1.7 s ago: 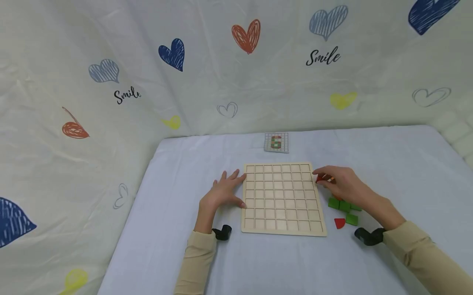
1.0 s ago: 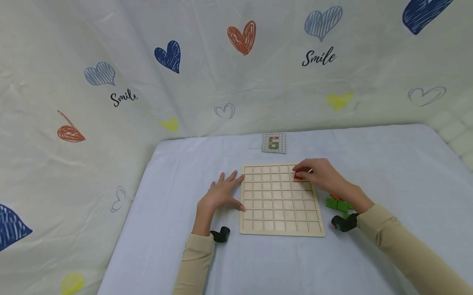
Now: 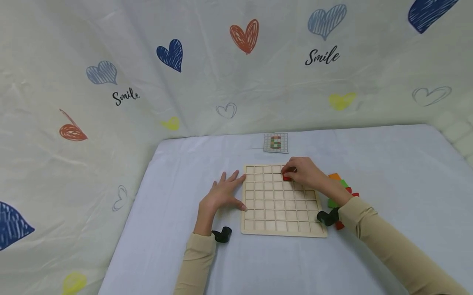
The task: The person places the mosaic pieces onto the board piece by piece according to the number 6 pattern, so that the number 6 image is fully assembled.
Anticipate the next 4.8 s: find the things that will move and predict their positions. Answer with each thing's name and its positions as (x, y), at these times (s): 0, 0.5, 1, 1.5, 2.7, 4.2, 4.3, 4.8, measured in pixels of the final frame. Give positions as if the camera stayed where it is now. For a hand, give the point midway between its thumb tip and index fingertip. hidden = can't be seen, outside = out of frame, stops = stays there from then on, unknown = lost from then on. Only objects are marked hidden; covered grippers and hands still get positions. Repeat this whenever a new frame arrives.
orange square tile: (335, 177) (335, 177) hidden hidden (335, 176) (318, 174) (315, 174) (305, 174)
right hand: (290, 175) (291, 176) (306, 177) (324, 182) (339, 179) (328, 174) (325, 173) (313, 174)

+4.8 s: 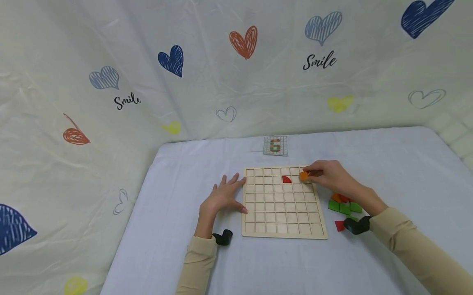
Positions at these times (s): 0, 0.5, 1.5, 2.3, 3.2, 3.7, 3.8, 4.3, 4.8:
orange square tile: (304, 176) (294, 176) (277, 178) stops
right hand: (312, 176) (302, 177) (285, 179) (289, 179) (324, 186) (338, 192) (341, 193) (347, 200) (347, 199)

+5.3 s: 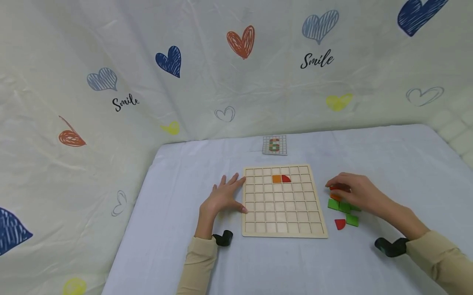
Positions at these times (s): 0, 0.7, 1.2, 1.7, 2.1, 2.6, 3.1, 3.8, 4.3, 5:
red quarter-circle tile: (334, 188) (313, 182) (302, 182) (289, 180) (281, 179) (272, 180) (268, 179) stops
right hand: (337, 192) (317, 186) (306, 184) (295, 180) (288, 178) (278, 177) (273, 177) (273, 179) (278, 177) (298, 179)

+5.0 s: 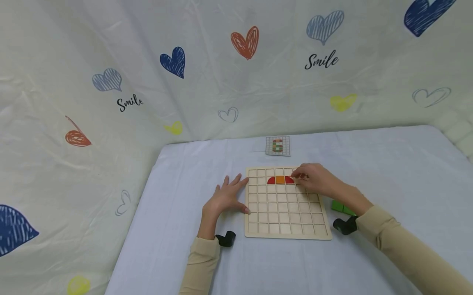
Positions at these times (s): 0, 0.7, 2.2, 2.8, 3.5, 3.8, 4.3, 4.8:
green square tile: hidden hidden (340, 185) (334, 183) (321, 178) (314, 179) (303, 181) (292, 183)
right hand: (301, 180) (320, 185) (344, 189) (340, 183) (329, 179) (321, 180) (311, 182) (299, 185)

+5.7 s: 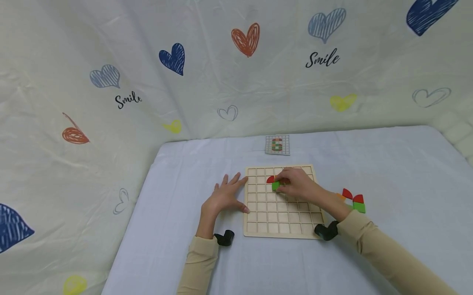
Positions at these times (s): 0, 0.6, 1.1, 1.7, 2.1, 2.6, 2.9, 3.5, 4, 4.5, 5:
right hand: (282, 187) (277, 189) (277, 189) (287, 188) (302, 190) (319, 192) (332, 193) (343, 199) (343, 200) (340, 198) (341, 194)

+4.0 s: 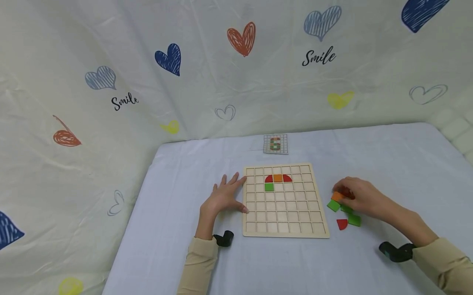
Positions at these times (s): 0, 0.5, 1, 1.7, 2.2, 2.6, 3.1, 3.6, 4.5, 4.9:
orange square tile: (337, 197) (335, 196) (332, 192) (322, 191) (311, 190) (301, 190) (292, 190) (282, 193) (270, 196) (270, 196)
right hand: (342, 198) (339, 196) (340, 193) (330, 192) (318, 191) (309, 192) (299, 192) (289, 194) (278, 198) (278, 199)

